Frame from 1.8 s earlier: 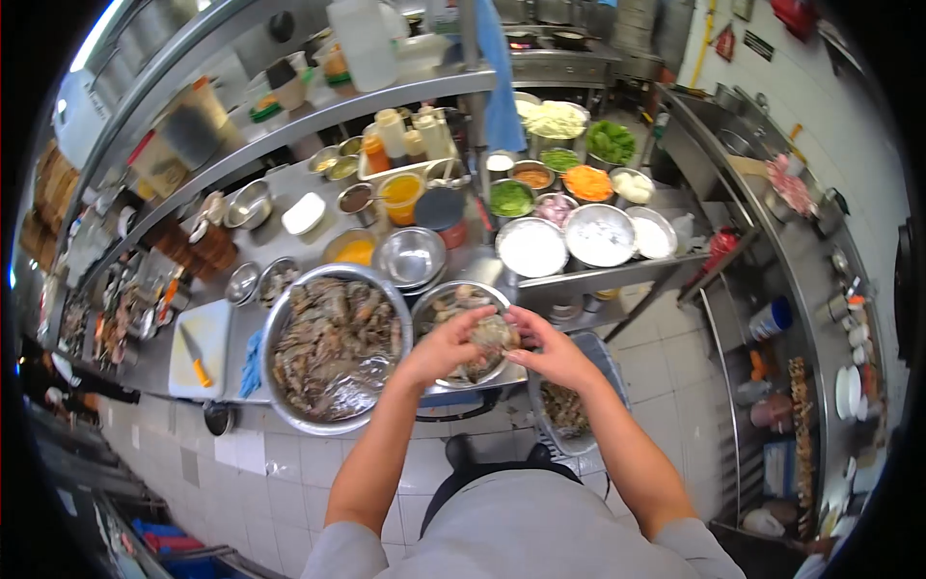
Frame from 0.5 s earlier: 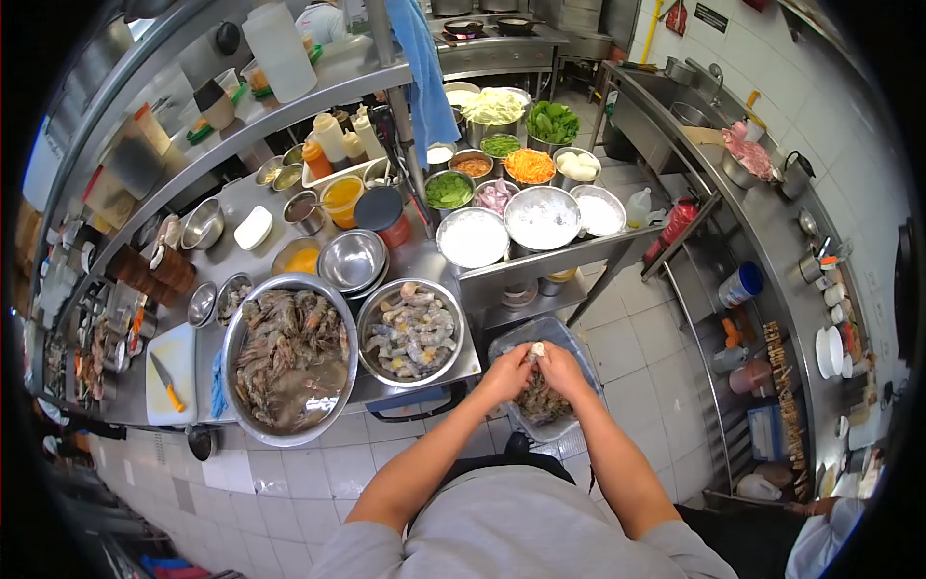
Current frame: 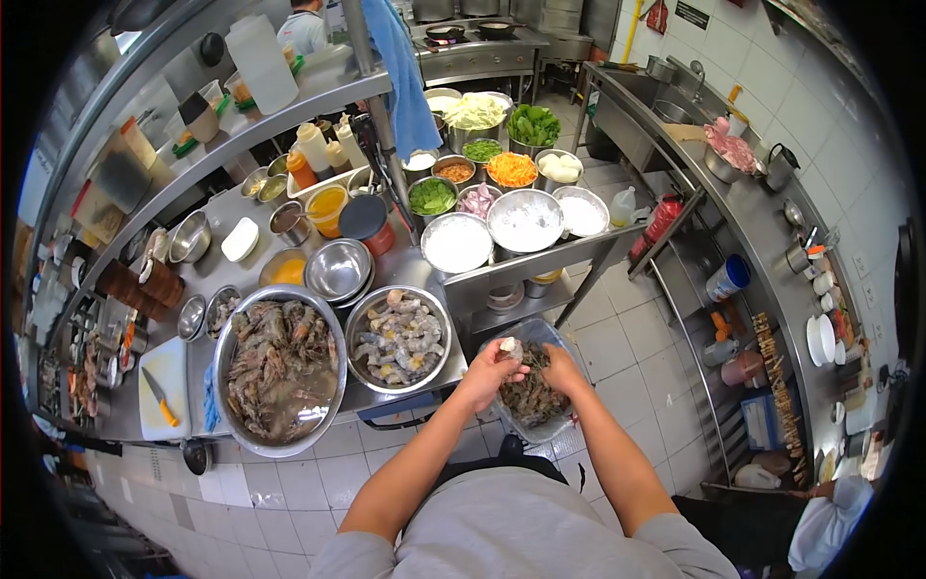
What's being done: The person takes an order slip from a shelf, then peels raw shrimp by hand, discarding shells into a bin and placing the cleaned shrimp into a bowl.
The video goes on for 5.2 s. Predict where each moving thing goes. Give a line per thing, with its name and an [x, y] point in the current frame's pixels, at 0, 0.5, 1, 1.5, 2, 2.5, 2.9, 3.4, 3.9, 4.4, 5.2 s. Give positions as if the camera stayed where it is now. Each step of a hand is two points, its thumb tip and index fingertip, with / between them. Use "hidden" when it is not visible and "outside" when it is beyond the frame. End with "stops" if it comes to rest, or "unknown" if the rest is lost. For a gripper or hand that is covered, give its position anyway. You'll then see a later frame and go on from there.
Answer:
raw shrimp: [509, 349] [517, 360] [514, 356] [518, 358] [509, 353] [356, 317] hidden hidden hidden hidden hidden
raw shrimp: hidden hidden hidden hidden hidden hidden hidden [259, 352] [452, 335] [525, 351] [533, 353]
left hand: [519, 357]/[519, 340] [519, 355]/[520, 353] [508, 355]/[505, 343] [516, 363]/[508, 353] [504, 356]/[502, 354] [351, 323]/[346, 314] [267, 350]/[267, 342] [265, 353]/[258, 345] [446, 342]/[451, 324] [517, 357]/[522, 339] [527, 362]/[531, 349]
right hand: [545, 357]/[543, 345] [525, 362]/[523, 347] [527, 348]/[518, 353] [532, 360]/[533, 363] [553, 367]/[553, 363] [553, 396]/[554, 384] [540, 396]/[540, 387] [514, 377]/[513, 364] [457, 344]/[453, 336] [525, 353]/[527, 353] [538, 350]/[536, 351]

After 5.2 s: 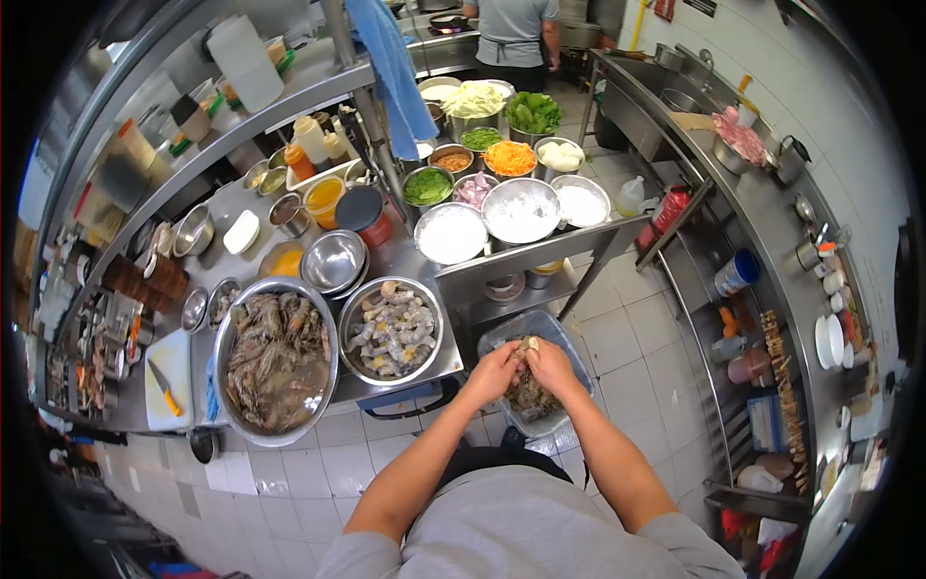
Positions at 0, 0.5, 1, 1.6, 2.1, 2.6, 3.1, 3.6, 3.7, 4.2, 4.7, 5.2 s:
raw shrimp: [527, 347] [496, 350] [501, 348] [505, 369] [509, 364] [506, 364] [487, 357] [382, 334] [369, 321] hidden hidden hidden
raw shrimp: hidden hidden hidden hidden hidden hidden hidden hidden hidden hidden [257, 380] [430, 351]
left hand: [519, 357]/[524, 343] [491, 360]/[499, 345] [503, 352]/[504, 339] [506, 366]/[502, 362] [499, 362]/[496, 353] [504, 365]/[503, 356] [482, 361]/[486, 354] [386, 339]/[384, 326] [373, 330]/[367, 313] [262, 357]/[259, 349] [254, 367]/[251, 359] [417, 339]/[422, 320]
right hand: [531, 345]/[530, 345] [543, 348]/[547, 327] [513, 365]/[508, 365] [510, 375]/[509, 359] [528, 360]/[520, 354] [519, 364]/[520, 370] [551, 360]/[550, 348] [534, 383]/[534, 370] [535, 382]/[533, 372] [535, 384]/[534, 376] [490, 379]/[487, 369] [443, 369]/[436, 342]

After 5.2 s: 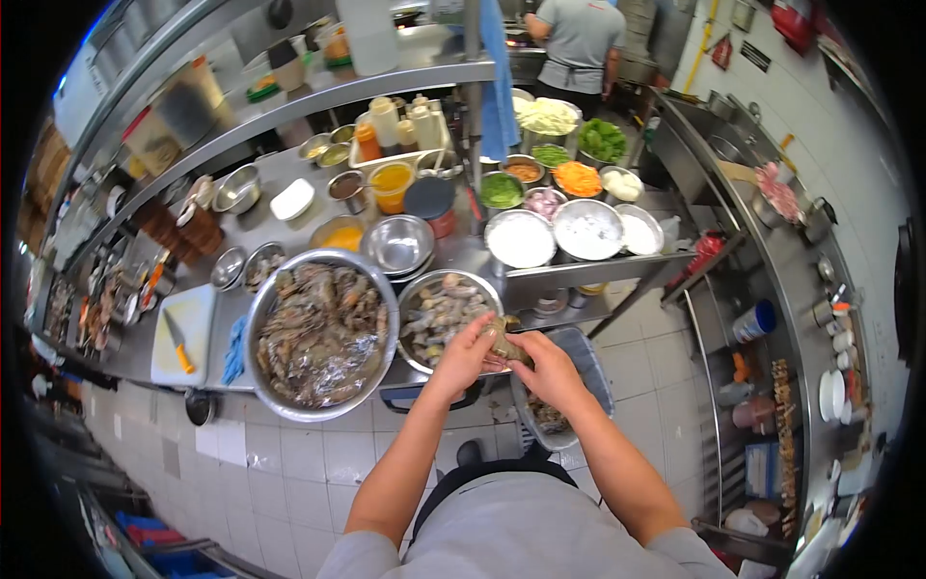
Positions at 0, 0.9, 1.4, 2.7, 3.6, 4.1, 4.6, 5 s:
raw shrimp: [502, 345] [580, 360] [581, 362] [567, 364] [574, 366] [564, 374] [569, 372] [560, 355]
left hand: [492, 331]/[496, 314] [571, 360]/[581, 341] [573, 367]/[577, 348] [558, 373]/[560, 373] [567, 362]/[567, 367] [563, 363]/[564, 368] [567, 357]/[566, 352] [562, 354]/[564, 351]
right hand: [513, 364]/[511, 337] [577, 364]/[577, 368] [577, 363]/[577, 361] [601, 358]/[601, 357] [577, 369]/[576, 354] [572, 368]/[570, 366] [576, 360]/[576, 359] [571, 359]/[574, 351]

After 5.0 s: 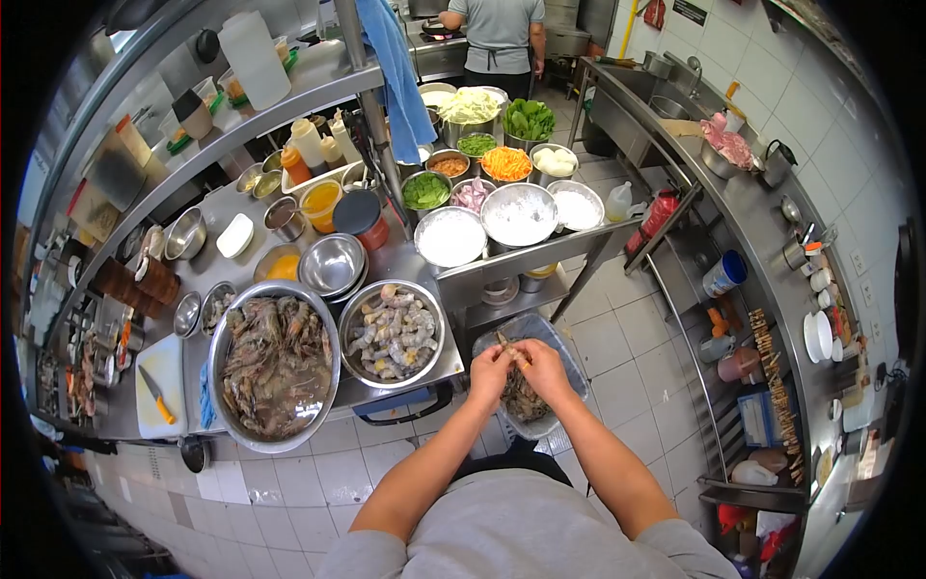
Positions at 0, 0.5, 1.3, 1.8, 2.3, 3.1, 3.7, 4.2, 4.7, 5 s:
raw shrimp: [508, 349] [516, 350] [497, 358] [492, 382] [486, 363] hidden hidden hidden hidden hidden
raw shrimp: hidden hidden hidden hidden hidden hidden hidden [247, 379] [250, 368] [413, 339]
left hand: [510, 347]/[513, 343] [512, 349]/[511, 342] [486, 339]/[490, 335] [507, 368]/[504, 371] [487, 361]/[486, 352] [202, 331]/[202, 327] [236, 375]/[232, 368] [256, 386]/[245, 378] [257, 375]/[253, 339] [408, 356]/[405, 302]
right hand: [519, 352]/[520, 343] [514, 356]/[515, 354] [535, 367]/[535, 359] [518, 365]/[519, 360] [518, 342]/[511, 347] [535, 383]/[536, 369] [532, 384]/[531, 376] [539, 386]/[536, 379] [481, 358]/[476, 341] [426, 352]/[423, 322]

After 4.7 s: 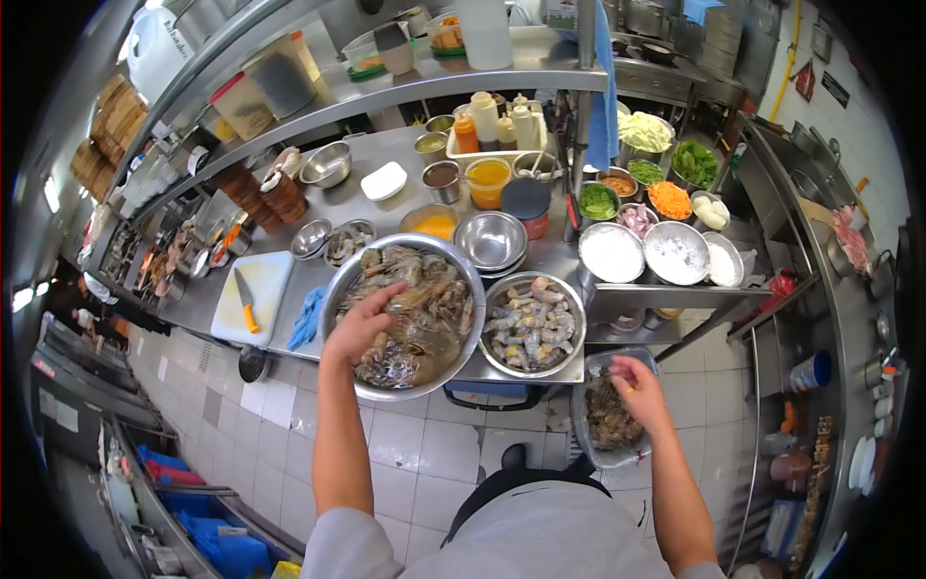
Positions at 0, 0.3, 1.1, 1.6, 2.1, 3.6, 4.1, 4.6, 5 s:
raw shrimp: [391, 311] [574, 337] [650, 374] [653, 380] [653, 379] [626, 394] [622, 394] [646, 393] [641, 384]
left hand: [397, 321]/[404, 285] [562, 351]/[576, 301] [641, 371]/[649, 351] [646, 382]/[653, 364] [648, 386]/[658, 374] [634, 381]/[632, 390] [629, 379]/[630, 387] [642, 378]/[639, 377] [641, 374]/[637, 370]
right hand: [614, 375]/[614, 358] [584, 353]/[590, 325] [648, 377]/[651, 370] [646, 380]/[648, 381] [659, 381]/[657, 379] [639, 393]/[641, 387] [639, 389]/[643, 389] [648, 375]/[645, 376] [651, 372]/[649, 370]

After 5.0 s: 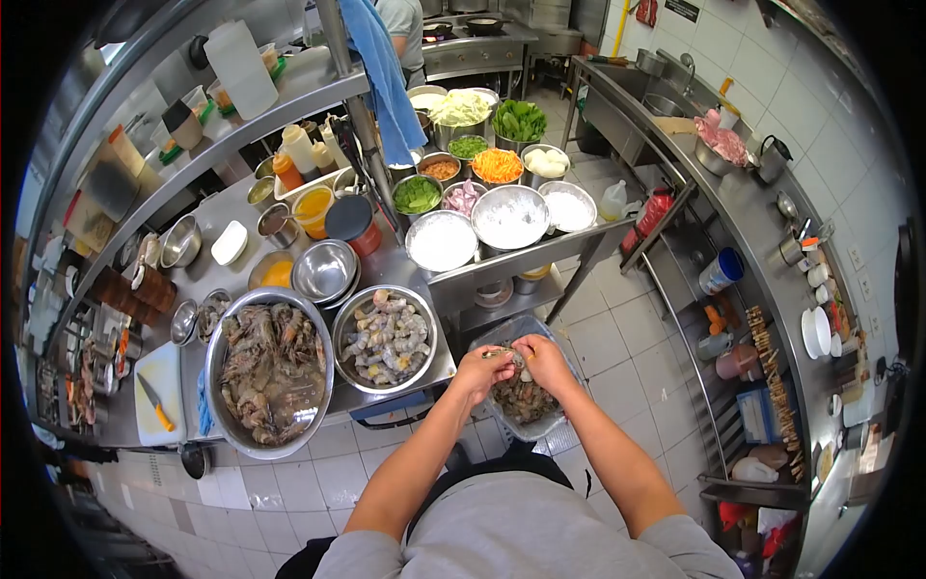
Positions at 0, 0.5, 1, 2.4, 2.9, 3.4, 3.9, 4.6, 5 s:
raw shrimp: [514, 359] [506, 349] [503, 345] [498, 348] [494, 358] [489, 384] [413, 360] hidden hidden
left hand: [509, 350]/[505, 346] [498, 335]/[494, 332] [501, 343]/[505, 342] [493, 333]/[498, 329] [488, 341]/[486, 332] [490, 384]/[489, 384] [406, 362]/[405, 352] [203, 349]/[202, 343] [251, 404]/[245, 388]
right hand: [518, 344]/[517, 342] [511, 349]/[509, 344] [507, 349]/[510, 343] [507, 366]/[513, 361] [533, 362]/[532, 351] [501, 382]/[501, 378] [506, 357]/[505, 358] [536, 380]/[535, 364] [534, 381]/[529, 373]

